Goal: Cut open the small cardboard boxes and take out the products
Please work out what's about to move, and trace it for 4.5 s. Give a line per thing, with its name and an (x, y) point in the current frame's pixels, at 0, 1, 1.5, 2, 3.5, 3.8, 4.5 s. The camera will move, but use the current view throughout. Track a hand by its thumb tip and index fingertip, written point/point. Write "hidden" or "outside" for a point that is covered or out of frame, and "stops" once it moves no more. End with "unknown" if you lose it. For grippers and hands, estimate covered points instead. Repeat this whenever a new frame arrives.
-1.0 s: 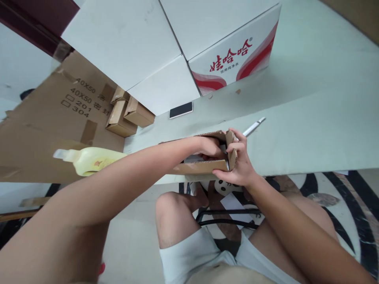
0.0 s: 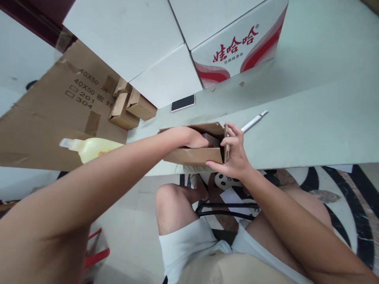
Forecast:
open brown cardboard box: (197, 146) (193, 144) (167, 130) (105, 152) stops
white and teal lint remover box: (210, 140) hidden hidden (118, 121) (152, 34) (169, 38) (303, 51)
right hand: (206, 162)/(219, 145) (204, 162)/(212, 140) (196, 145)/(208, 117) (176, 148)/(179, 128) (166, 74)/(176, 40) (180, 80)/(190, 58) (323, 49)/(328, 44)

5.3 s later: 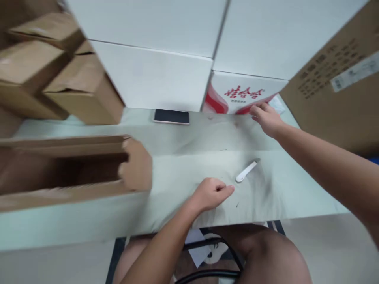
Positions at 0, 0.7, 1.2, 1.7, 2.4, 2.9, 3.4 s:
open brown cardboard box: (74, 172) (100, 164) (309, 143) (298, 117) (280, 103) stops
left hand: (233, 186)/(214, 194) (221, 202)/(196, 215) (222, 200)/(198, 208) (224, 185)/(205, 189) (219, 178)/(200, 186) (197, 183)/(173, 196) (175, 177)/(154, 191)
right hand: (249, 109)/(250, 108) (152, 162)/(152, 158) (345, 170)/(347, 161) (326, 130)/(325, 126) (257, 112)/(246, 118) (100, 122)/(89, 107) (88, 115)/(77, 95)

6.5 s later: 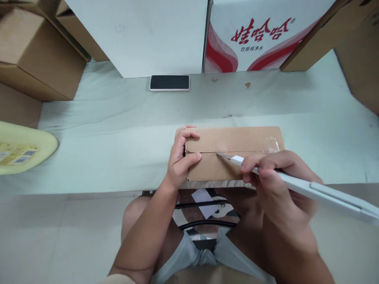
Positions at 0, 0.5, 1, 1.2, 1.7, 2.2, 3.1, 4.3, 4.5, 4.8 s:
narrow brown cardboard box: (234, 153) (234, 154) (239, 153) (241, 154) (196, 154) (197, 155) (209, 165) (83, 128) stops
yellow snack box: hidden hidden hidden hidden hidden (201, 159) (201, 159) hidden hidden (239, 151)
white utility knife: (302, 187) (304, 180) outside (319, 146) (265, 145) (241, 144) stops
left hand: (200, 156)/(198, 139) (202, 155)/(198, 139) (197, 152)/(183, 130) (192, 147)/(180, 137) (157, 131)/(170, 142) (88, 150)/(161, 157) (192, 167)/(196, 168) unknown
right hand: (261, 172)/(255, 179) (272, 162)/(269, 175) (306, 159)/(304, 160) (287, 135)/(287, 139) (252, 143)/(253, 136) (244, 149)/(238, 142) (263, 197)/(244, 176) (178, 161)/(171, 150) (203, 157)/(189, 140) (262, 150)/(247, 135)

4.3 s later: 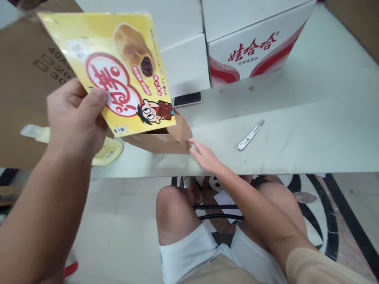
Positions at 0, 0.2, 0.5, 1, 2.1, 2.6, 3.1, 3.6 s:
narrow brown cardboard box: (161, 137) (161, 137) (161, 137) (161, 137) (161, 137) (161, 137) (161, 137) (136, 137)
yellow snack box: (113, 73) (156, 105) (218, 130) (224, 68) (295, 88) (309, 64) (288, 53) (182, 101)
left hand: (112, 95)/(112, 82) (149, 113)/(149, 102) (211, 118)/(209, 108) (209, 75)/(204, 84) (221, 146)/(214, 154) (228, 155)/(214, 155) (226, 158)/(214, 158) (215, 165)/(217, 169)
right hand: (190, 149)/(186, 144) (202, 141)/(196, 133) (240, 131)/(236, 124) (238, 83)/(241, 79) (311, 89)/(316, 94) (292, 74)/(299, 72) (268, 75)/(272, 69) (166, 143)/(153, 138)

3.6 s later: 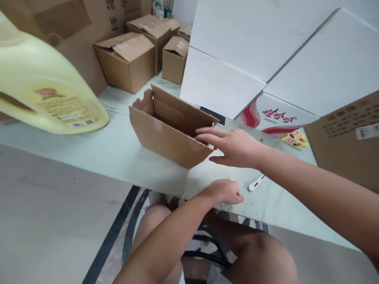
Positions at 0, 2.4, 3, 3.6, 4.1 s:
narrow brown cardboard box: (171, 128) hidden hidden hidden (309, 130)
taped brown cardboard box: (126, 62) (126, 62) (131, 65) (168, 104) (230, 154)
left hand: (238, 199)/(234, 203) (253, 180)/(235, 178) (209, 160)/(209, 166) (162, 130)/(163, 142) (217, 142)/(213, 129)
right hand: (211, 157)/(197, 143) (273, 122)/(267, 125) (117, 81)/(116, 62) (184, 115)/(178, 96) (264, 167)/(260, 159)

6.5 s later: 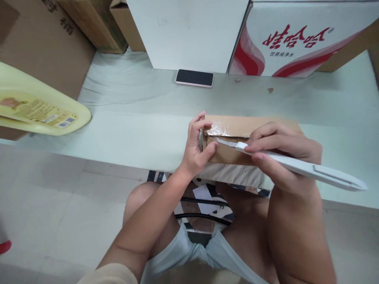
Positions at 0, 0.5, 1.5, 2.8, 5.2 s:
white utility knife: (293, 164) (306, 163) (306, 173) (304, 177) hidden
left hand: (218, 147)/(212, 126) (217, 142)/(221, 141) (186, 129)/(187, 128) (191, 185)/(201, 183) (210, 131)/(217, 139)
right hand: (245, 155)/(242, 154) (261, 154)/(253, 155) (251, 149)/(245, 152) (253, 144)/(247, 149) (287, 141)/(284, 133)

